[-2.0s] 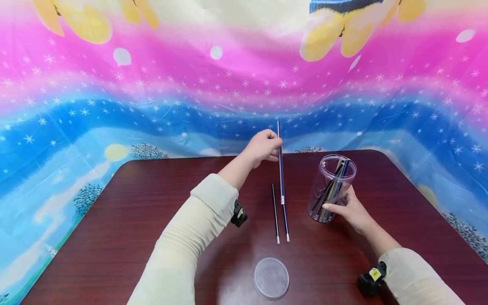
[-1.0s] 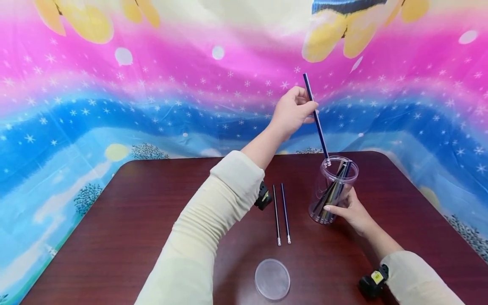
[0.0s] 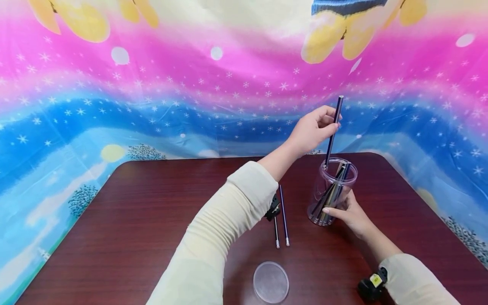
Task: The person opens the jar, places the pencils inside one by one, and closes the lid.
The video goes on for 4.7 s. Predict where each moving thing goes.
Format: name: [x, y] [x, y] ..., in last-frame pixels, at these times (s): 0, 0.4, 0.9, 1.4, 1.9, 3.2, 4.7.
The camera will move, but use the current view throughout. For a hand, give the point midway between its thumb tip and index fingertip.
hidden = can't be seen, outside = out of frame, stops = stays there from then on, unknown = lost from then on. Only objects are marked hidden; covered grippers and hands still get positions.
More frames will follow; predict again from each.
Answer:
blue pencil with white eraser: [333, 132] [333, 149] [328, 163] [321, 180] hidden hidden hidden
left hand: [344, 122] [345, 141] [339, 157] [339, 158] [336, 154] [340, 154] [277, 201]

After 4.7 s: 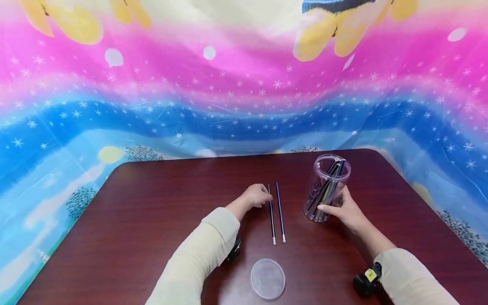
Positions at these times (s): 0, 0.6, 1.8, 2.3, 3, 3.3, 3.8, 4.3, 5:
black pencil with white eraser: [271, 214] [272, 214] [267, 211] [265, 195] [286, 155] [299, 139] [307, 124] [314, 126] [325, 145]
left hand: [273, 198] [273, 200] [271, 196] [267, 177] [285, 130] [296, 116] [306, 100] [317, 107] [334, 127]

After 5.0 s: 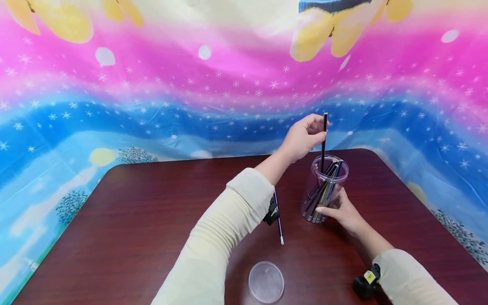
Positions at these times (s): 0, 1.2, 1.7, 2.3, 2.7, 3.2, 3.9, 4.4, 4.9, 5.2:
black pencil with white eraser: [323, 147] [314, 179] hidden hidden hidden hidden hidden hidden hidden hidden
blue pencil with white eraser: [278, 214] [278, 214] [278, 214] [278, 214] [278, 214] [278, 214] [278, 214] [279, 213] [269, 213] [269, 212]
left hand: [331, 128] [324, 152] [326, 155] [327, 156] [318, 155] [299, 170] [279, 197] [280, 199] [277, 200] [275, 198]

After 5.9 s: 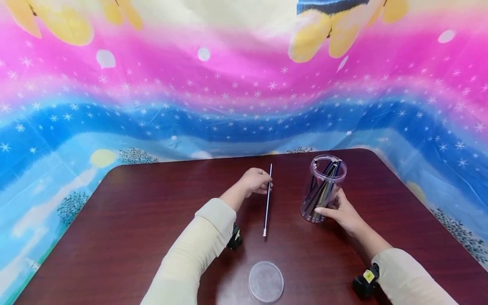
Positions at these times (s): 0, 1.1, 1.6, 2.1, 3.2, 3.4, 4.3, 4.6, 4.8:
blue pencil with white eraser: [268, 200] [297, 145] [310, 127] [320, 136] [318, 180] hidden hidden hidden hidden
left hand: [274, 180] [295, 119] [310, 106] [322, 120] [329, 162] [328, 162] [326, 163] [315, 163] [301, 171]

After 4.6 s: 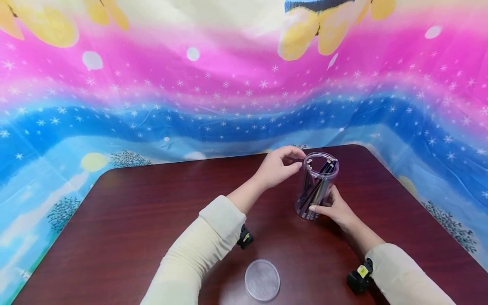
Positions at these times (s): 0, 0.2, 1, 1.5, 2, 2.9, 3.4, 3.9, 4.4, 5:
round clear plastic lid: [262, 280] [262, 280] [262, 280] [261, 280] [263, 283] [291, 182] [321, 165] stops
left hand: [306, 161] [293, 170] [265, 249] [267, 285] [270, 289] [299, 183] [329, 162] [332, 162] stops

